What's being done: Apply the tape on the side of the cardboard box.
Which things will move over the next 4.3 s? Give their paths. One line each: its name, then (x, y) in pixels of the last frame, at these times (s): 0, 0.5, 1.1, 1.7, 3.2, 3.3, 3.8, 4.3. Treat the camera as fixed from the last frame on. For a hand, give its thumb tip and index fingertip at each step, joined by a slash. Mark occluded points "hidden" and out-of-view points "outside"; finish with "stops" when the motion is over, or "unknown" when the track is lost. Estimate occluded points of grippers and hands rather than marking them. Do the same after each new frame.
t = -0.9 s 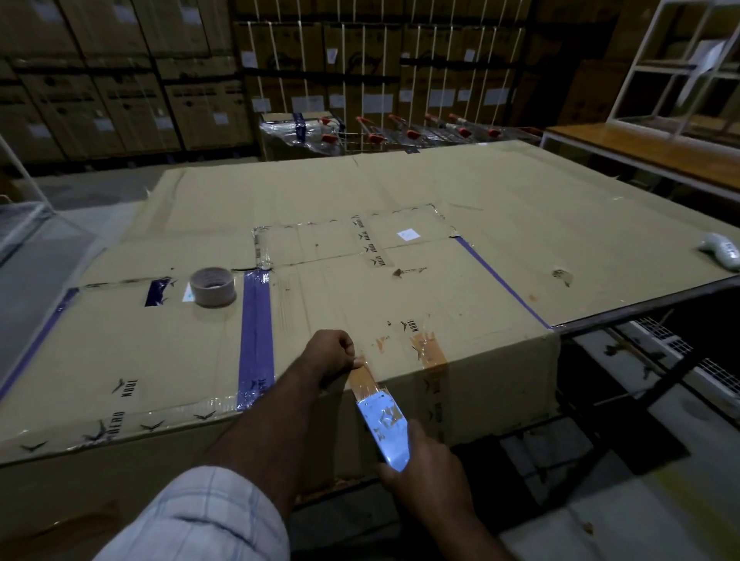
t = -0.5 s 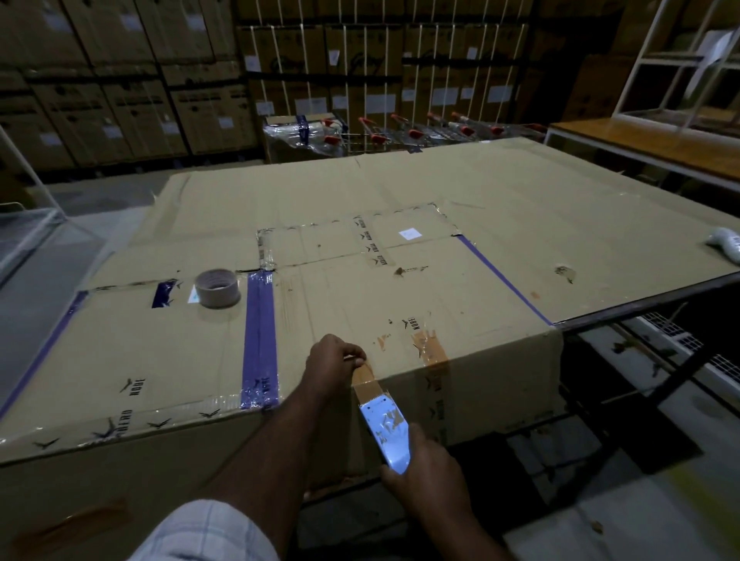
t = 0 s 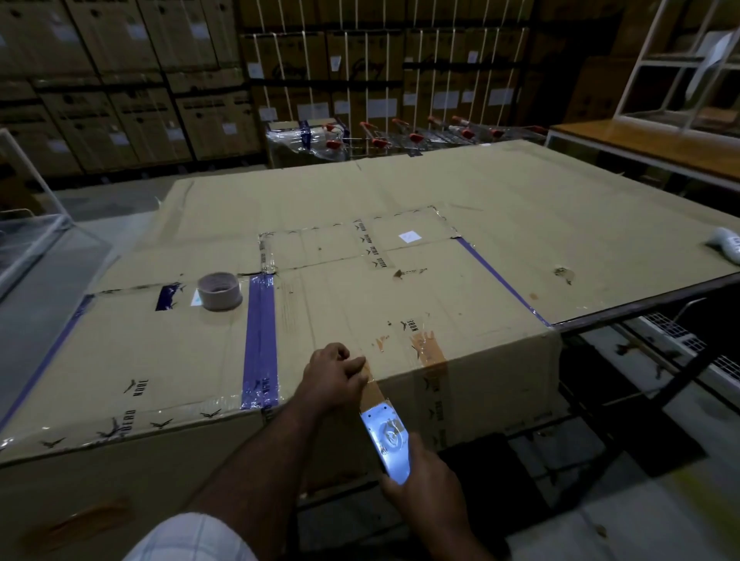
blue tape dispenser with brown tape: (387, 438) (382, 432) (379, 427) (376, 423) (383, 298) (382, 276) (373, 252) (361, 250)
left hand: (366, 373)/(361, 356) (370, 408)/(361, 355) (370, 400)/(362, 355) (368, 396)/(362, 356) (341, 268)/(363, 293) (368, 264)/(380, 281) (366, 259)/(366, 257) (353, 251)/(355, 256)
right hand: (378, 472)/(400, 437) (371, 464)/(394, 434) (367, 450)/(392, 433) (367, 444)/(386, 434) (376, 296)/(400, 305) (379, 269)/(397, 293) (379, 245)/(385, 268) (365, 243)/(373, 259)

